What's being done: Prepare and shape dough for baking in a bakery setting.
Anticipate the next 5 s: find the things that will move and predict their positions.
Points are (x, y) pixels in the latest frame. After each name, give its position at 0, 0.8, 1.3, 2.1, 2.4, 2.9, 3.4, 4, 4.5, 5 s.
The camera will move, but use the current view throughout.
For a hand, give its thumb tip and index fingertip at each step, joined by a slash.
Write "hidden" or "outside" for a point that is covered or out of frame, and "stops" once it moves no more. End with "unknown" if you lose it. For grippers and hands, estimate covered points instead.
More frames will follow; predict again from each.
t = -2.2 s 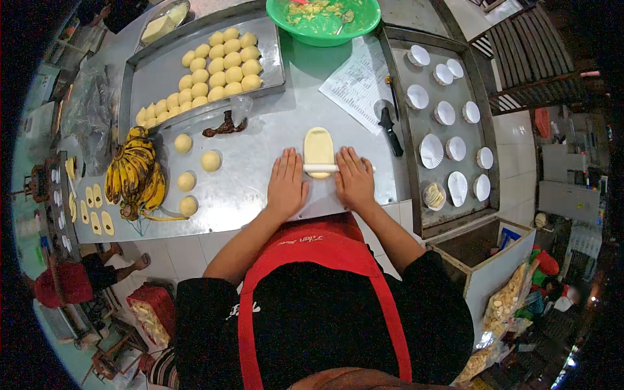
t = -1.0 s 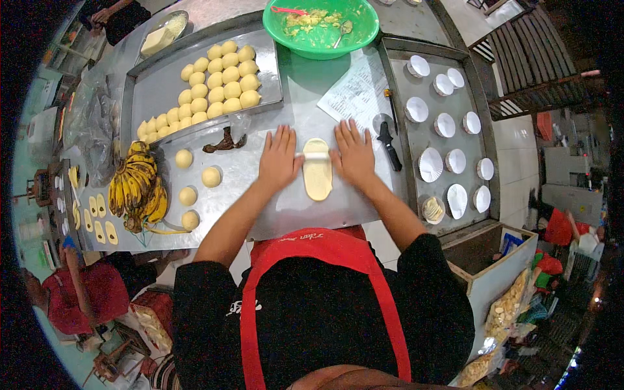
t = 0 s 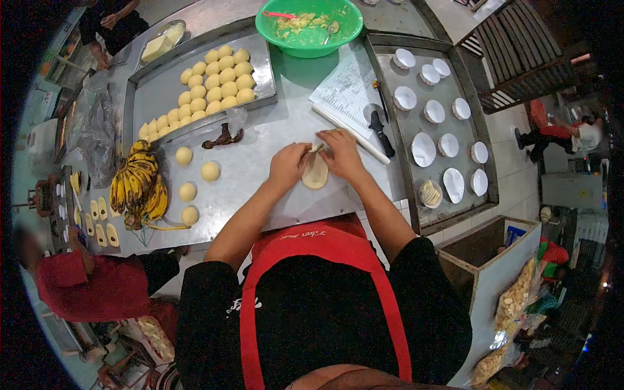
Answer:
black-handled wheel cutter: (379, 131) (379, 131) (375, 122) (321, 155) (317, 150) (322, 177) (325, 180) (329, 164) (333, 165) (345, 167)
pale yellow dough piece: (315, 168) (312, 145) (312, 149) stops
left hand: (308, 156)/(307, 146) (303, 170)/(310, 160) (324, 194)/(328, 171) (258, 197)/(256, 182) (260, 197)/(257, 182) (259, 198)/(257, 182) (258, 198)/(256, 183) (259, 198)/(256, 183) (258, 199)/(255, 184) (257, 192)/(254, 180)
right hand: (326, 150)/(322, 134) (330, 164)/(322, 156) (371, 136)/(370, 130) (321, 159)/(327, 140) (318, 153)/(324, 135) (325, 185)/(329, 165) (329, 185)/(333, 168) (333, 171)/(335, 153) (338, 173)/(339, 154) (343, 176)/(345, 157)

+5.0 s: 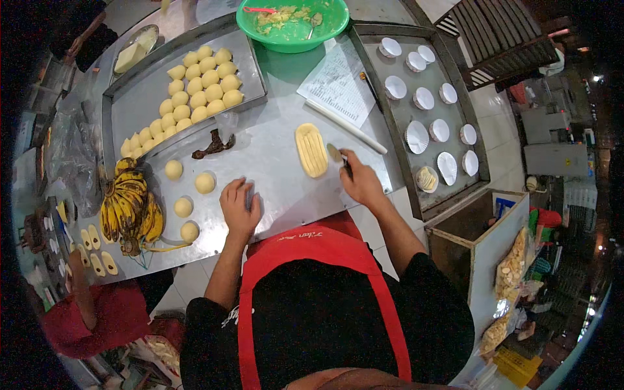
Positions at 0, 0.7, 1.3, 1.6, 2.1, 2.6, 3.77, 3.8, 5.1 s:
black-handled wheel cutter: (345, 163) (353, 135) stops
pale yellow dough piece: (311, 150) (310, 152) (313, 157) (312, 155) (311, 151) (311, 150) (309, 164) (309, 165) (450, 171)
left hand: (255, 197)/(252, 185) (295, 134)/(292, 126) (303, 173)/(305, 160) (310, 176)/(308, 168) (300, 159)/(297, 152) (294, 151)/(298, 143) (293, 177)/(298, 174) (294, 177)/(300, 176) (444, 154)/(438, 158)
right hand: (341, 171)/(342, 151) (314, 131)/(311, 122) (331, 165)/(323, 155) (325, 170)/(323, 163) (322, 152)/(324, 146) (323, 142)/(316, 134) (318, 163)/(311, 158) (319, 165)/(312, 159) (453, 177)/(445, 171)

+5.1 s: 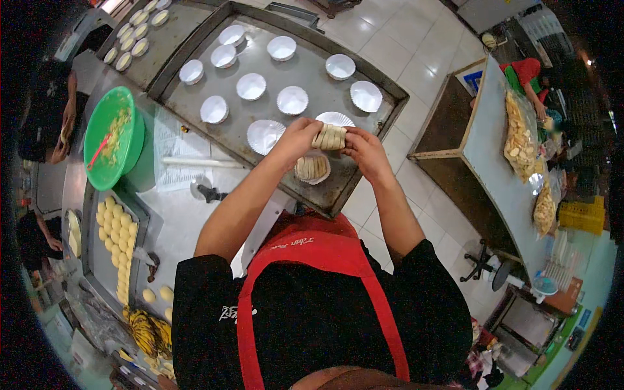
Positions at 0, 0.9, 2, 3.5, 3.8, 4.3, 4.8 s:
black-handled wheel cutter: (211, 193) (211, 193) (211, 193) (191, 226) (170, 204) (157, 205) (157, 205)
pale yellow dough piece: (167, 293) (167, 293) (167, 293) (174, 285) (189, 274) (191, 274) (212, 227)
left hand: (317, 120)/(321, 124) (335, 119)/(330, 133) (307, 121)/(305, 111) (185, 280)/(168, 278) (198, 273)/(186, 269) (202, 269)/(189, 269) (234, 230)/(211, 225)
right hand: (348, 133)/(340, 130) (348, 133)/(344, 136) (367, 126)/(367, 119) (235, 200)/(229, 187) (212, 175)/(207, 163) (220, 153)/(212, 141) (211, 169)/(204, 160)

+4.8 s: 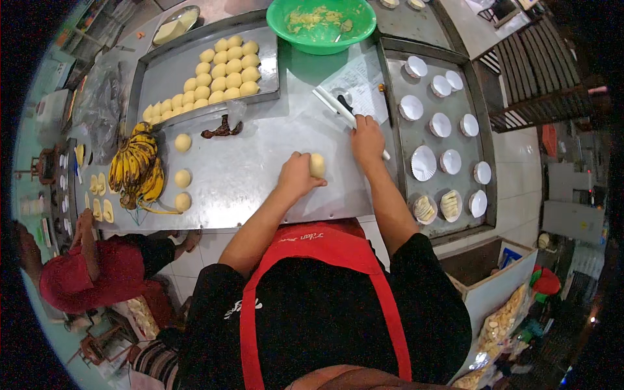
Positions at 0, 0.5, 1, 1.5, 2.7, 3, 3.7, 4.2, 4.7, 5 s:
white rolling pin: (352, 119) (332, 144) (317, 157) (322, 173) (319, 145) (332, 170) (358, 136) stops
pale yellow dough piece: (316, 165) (316, 166) (316, 163) (316, 164) (315, 170) (315, 172) (315, 175) (315, 178) (316, 158) (315, 161)
left hand: (324, 186)/(308, 161) (320, 198)/(322, 167) (305, 149)/(300, 124) (304, 182)/(297, 154) (300, 132)/(294, 112) (297, 182)/(298, 160) (308, 158)/(309, 149) (309, 171)/(311, 162) (308, 183)/(311, 175) (309, 201)/(313, 185)
right hand: (354, 131)/(358, 120) (345, 164)/(346, 149) (330, 150)/(336, 126) (332, 179)/(338, 157) (336, 131)/(343, 111) (342, 179)/(345, 163) (324, 159)/(320, 148) (325, 170)/(321, 161) (330, 186)/(324, 177) (329, 193)/(324, 180)

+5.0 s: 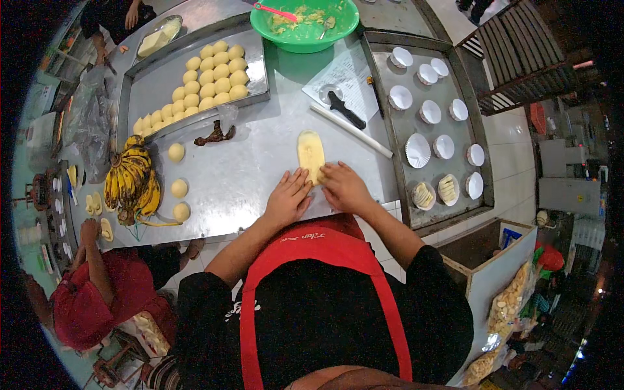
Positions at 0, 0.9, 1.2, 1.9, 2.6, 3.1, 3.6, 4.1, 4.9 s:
black-handled wheel cutter: (341, 107) (328, 148) (309, 157) (314, 185) (320, 168) (326, 171) (331, 177) (339, 177) (355, 113)
left hand: (309, 198)/(312, 182) (300, 191)/(305, 165) (301, 191)/(307, 168) (302, 191)/(305, 168) (300, 190)/(304, 168) (298, 190)/(302, 168) (297, 189)/(302, 168) (296, 186)/(300, 170) (302, 144)/(302, 134)
right hand: (328, 188)/(322, 176) (331, 156)/(339, 140) (316, 165)/(323, 148) (323, 197)/(326, 177) (325, 177)/(329, 160) (331, 180)/(331, 164) (334, 187)/(334, 169) (341, 183)/(343, 167) (318, 141)/(314, 133)

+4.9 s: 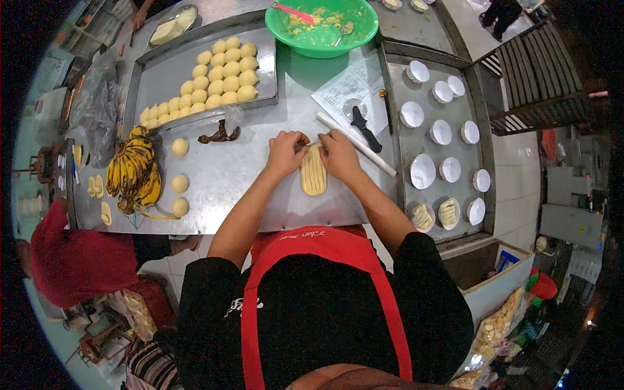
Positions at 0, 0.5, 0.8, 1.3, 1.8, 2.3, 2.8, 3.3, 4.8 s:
pale yellow dough piece: (313, 170) (313, 171) (314, 176) (315, 175) (314, 167) (313, 166) (312, 168) (310, 172) (465, 213)
left hand: (306, 151)/(307, 141) (302, 155)/(305, 148) (302, 175)/(307, 165) (308, 186)/(310, 172) (306, 181)/(304, 175) (306, 182)/(308, 175) (299, 163)/(305, 153) (301, 171)/(306, 162) (468, 195)/(464, 198)
right hand: (322, 150)/(320, 141) (323, 151)/(320, 146) (326, 175)/(320, 166) (329, 183)/(323, 169) (325, 182)/(328, 175) (322, 185)/(319, 176) (321, 164)/(316, 151) (314, 177)/(313, 162) (469, 220)/(464, 212)

